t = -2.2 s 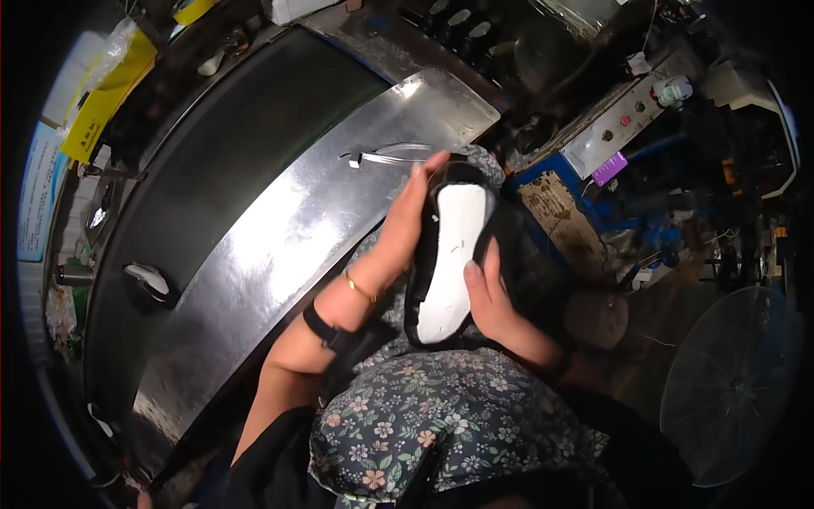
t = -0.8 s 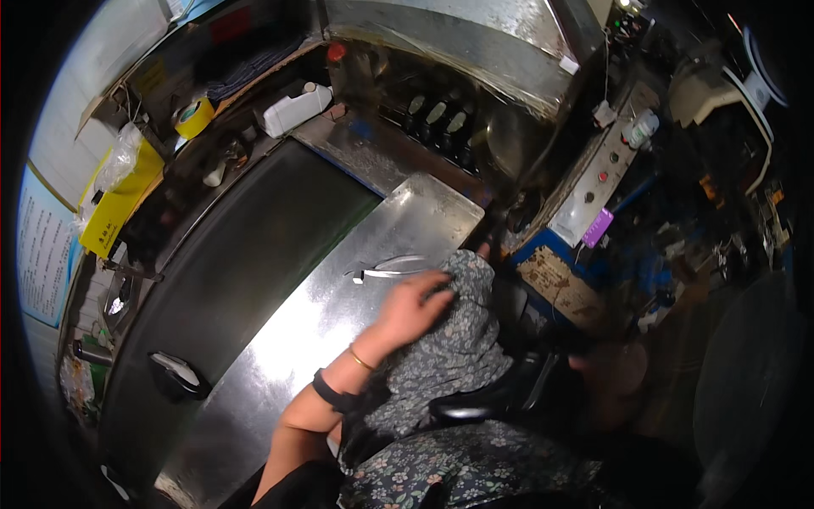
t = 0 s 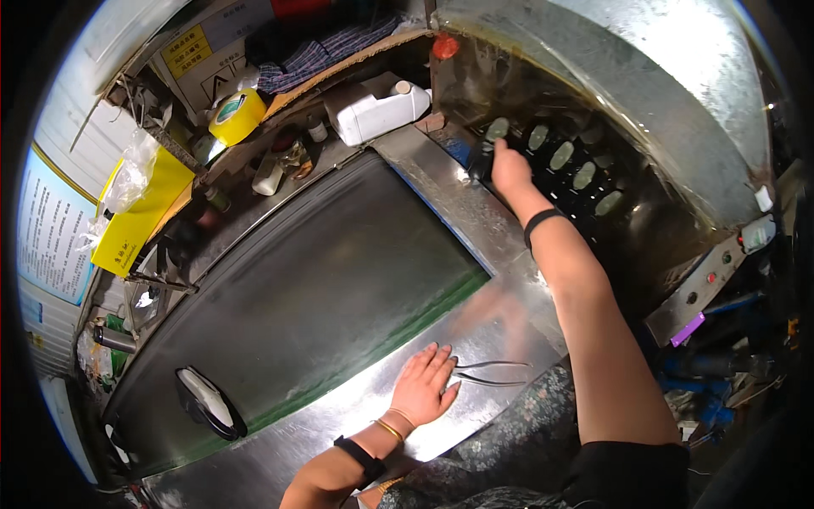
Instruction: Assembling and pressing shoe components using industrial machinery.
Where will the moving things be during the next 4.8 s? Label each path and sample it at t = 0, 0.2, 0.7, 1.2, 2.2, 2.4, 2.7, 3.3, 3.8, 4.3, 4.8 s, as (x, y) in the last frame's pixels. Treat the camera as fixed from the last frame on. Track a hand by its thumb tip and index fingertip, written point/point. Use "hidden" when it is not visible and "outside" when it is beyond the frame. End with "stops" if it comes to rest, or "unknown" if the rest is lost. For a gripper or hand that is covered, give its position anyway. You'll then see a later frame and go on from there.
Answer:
left hand: (455, 384)/(452, 361) (455, 386)/(453, 362) (463, 371)/(460, 346) (364, 453)/(353, 432) (357, 455)/(344, 433) (358, 454)/(346, 432) (358, 452)/(344, 430) (358, 452)/(345, 429) (357, 453)/(345, 431) (353, 458)/(339, 437) (357, 453)/(344, 432)
right hand: (500, 162)/(501, 152) (475, 189)/(472, 182) (497, 401)/(491, 390) (503, 390)/(500, 378) (505, 338)/(493, 309) (508, 336)/(498, 306) (506, 333)/(497, 304) (506, 338)/(499, 308) (503, 338)/(494, 309) (501, 353)/(493, 321) (498, 344)/(493, 311)

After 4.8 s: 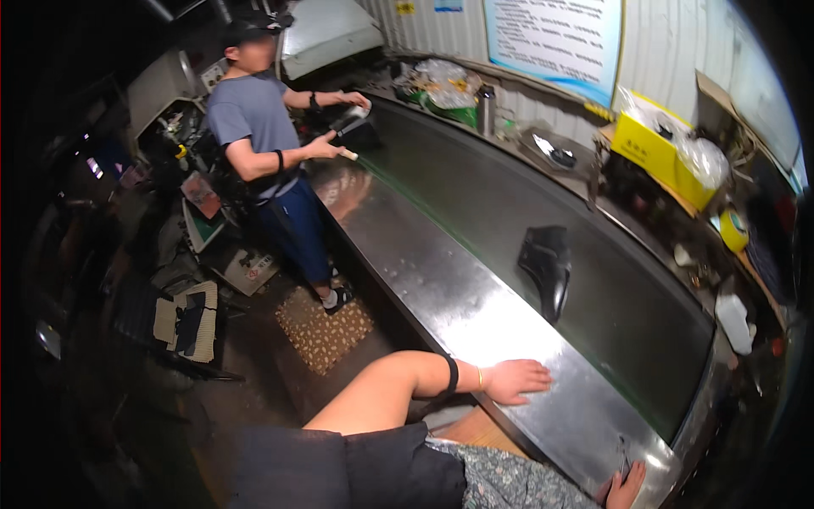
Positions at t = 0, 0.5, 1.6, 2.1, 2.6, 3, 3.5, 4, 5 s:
black ankle boot with white insole: (547, 266) (547, 266) (547, 266) (547, 266) (547, 266) (547, 266) (547, 266) (547, 266) (618, 293)
right hand: (618, 475)/(637, 462) (620, 471)/(642, 453) (618, 464)/(638, 451) (618, 466)/(637, 453) (618, 465)/(638, 452) (618, 464)/(638, 451) (618, 465)/(639, 451) (618, 467)/(639, 453) outside

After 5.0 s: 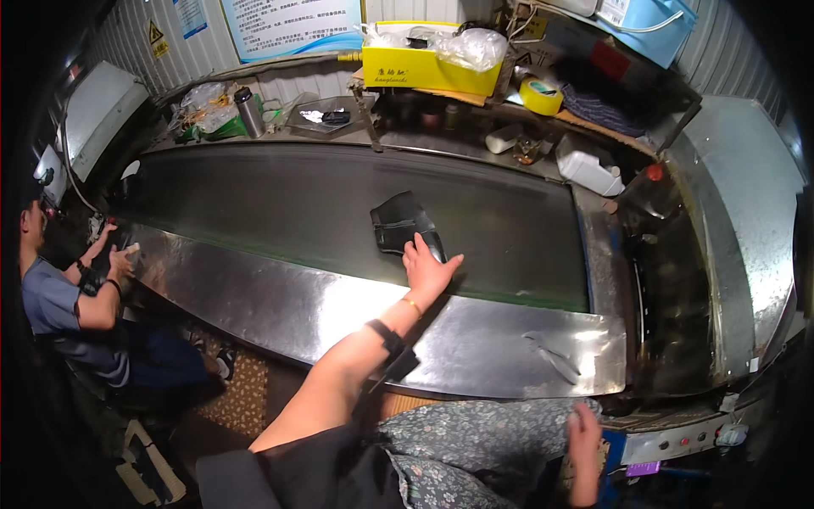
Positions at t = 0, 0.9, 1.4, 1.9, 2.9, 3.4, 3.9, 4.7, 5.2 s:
black ankle boot with white insole: (406, 228) (557, 490) outside outside (582, 493) (573, 491) (582, 486) (582, 492) (532, 495)
left hand: (455, 261)/(412, 235) (526, 483)/(579, 428) (565, 474)/(594, 434) (582, 468)/(606, 438) (553, 432)/(548, 412) (571, 427)/(574, 418) (586, 453)/(595, 445) (567, 489)/(608, 455) (540, 383)/(557, 362)
right hand: (573, 413)/(579, 402) (614, 443)/(628, 422) (573, 466)/(592, 446) (560, 491)/(558, 479) (543, 464)/(558, 451) (539, 482)/(563, 467) (595, 459)/(597, 437) (588, 491)/(611, 456) outside/(561, 501)

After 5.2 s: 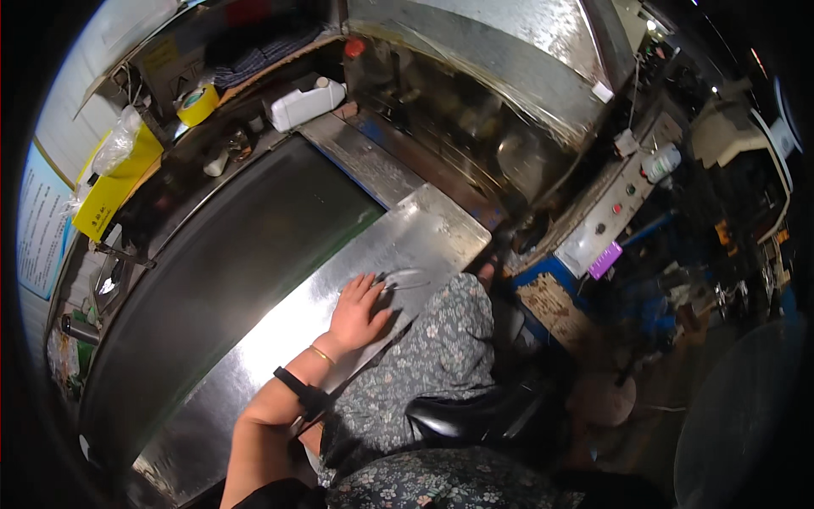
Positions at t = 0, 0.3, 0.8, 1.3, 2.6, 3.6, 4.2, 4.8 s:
black ankle boot with white insole: (481, 415) (452, 211) (413, 139) stops
black ankle boot with white insole: hidden hidden hidden (202, 434) (212, 392) (461, 394) (452, 397) (455, 406)
left hand: (393, 314)/(388, 284) (386, 321)/(379, 289) (388, 320)/(385, 290) (383, 318)/(372, 288) (242, 431)/(203, 409) (475, 385)/(466, 307) (466, 383)/(453, 327) (456, 371)/(441, 329)
right hand: (558, 386)/(535, 380) (501, 213)/(489, 203) (380, 253)/(370, 234) (410, 278)/(396, 253) (407, 271)/(397, 247) (484, 372)/(481, 328) (468, 373)/(467, 337) (483, 364)/(466, 362)

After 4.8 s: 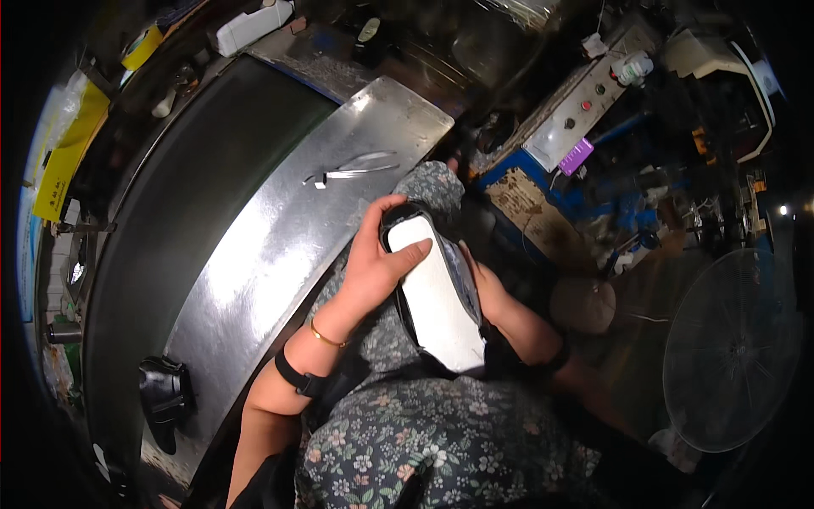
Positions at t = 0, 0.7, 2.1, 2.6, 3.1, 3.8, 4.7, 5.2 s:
black ankle boot with white insole: (434, 293) (419, 273) (438, 295) (477, 321) (469, 113) (420, 45) stops
black ankle boot with white insole: (164, 398) (164, 398) (164, 398) (164, 398) (164, 398) (164, 398) (170, 374) (173, 371)
left hand: (429, 248)/(408, 205) (397, 221)/(376, 205) (464, 209)/(460, 181) (378, 203)/(367, 172) (340, 208)/(320, 178) (341, 204)/(322, 175) (184, 414)/(184, 429) (211, 407)/(189, 415)
right hand: (459, 246)/(440, 249) (427, 276)/(444, 237) (470, 200)/(451, 178) (568, 252)/(528, 245) (517, 119)/(491, 110) (385, 232)/(381, 222) (391, 214)/(390, 209) (395, 211)/(394, 205)

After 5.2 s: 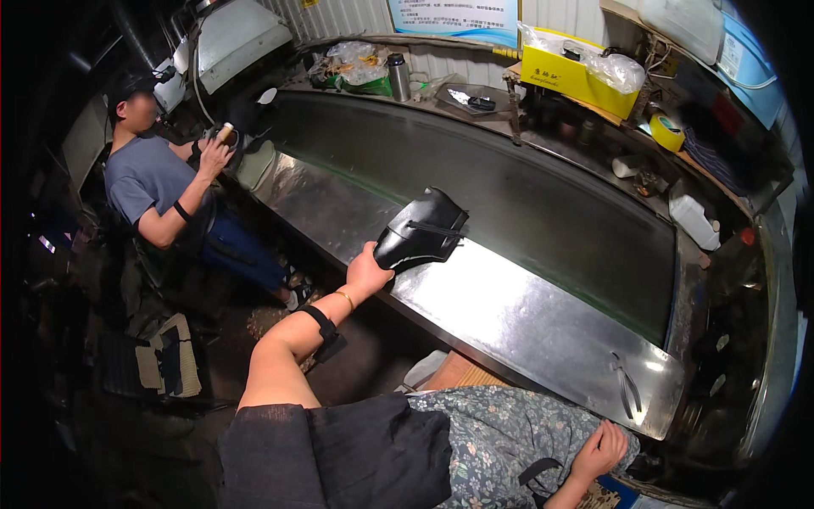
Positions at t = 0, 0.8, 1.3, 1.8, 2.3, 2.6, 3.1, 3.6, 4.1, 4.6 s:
black ankle boot with white insole: (421, 233) (621, 418) (574, 487) (576, 488) (567, 492) (568, 480) (552, 483) (554, 473) (555, 484) (553, 464)
left hand: (391, 273)/(375, 245) (555, 396)/(561, 431) (613, 492)/(644, 468) (599, 499)/(653, 459) (596, 501)/(643, 466) (607, 487)/(649, 451) (611, 461)/(627, 439) (612, 456)/(624, 432) (615, 437)/(624, 435) (571, 457)/(580, 431)
right hand: (603, 430)/(604, 427) (673, 481)/(704, 446) (635, 494)/(652, 478) (627, 489)/(651, 469) (621, 492)/(640, 476) (628, 482)/(647, 469) (585, 492)/(588, 476) (586, 476)/(582, 486) (572, 496)/(578, 480) (576, 479)/(587, 470)

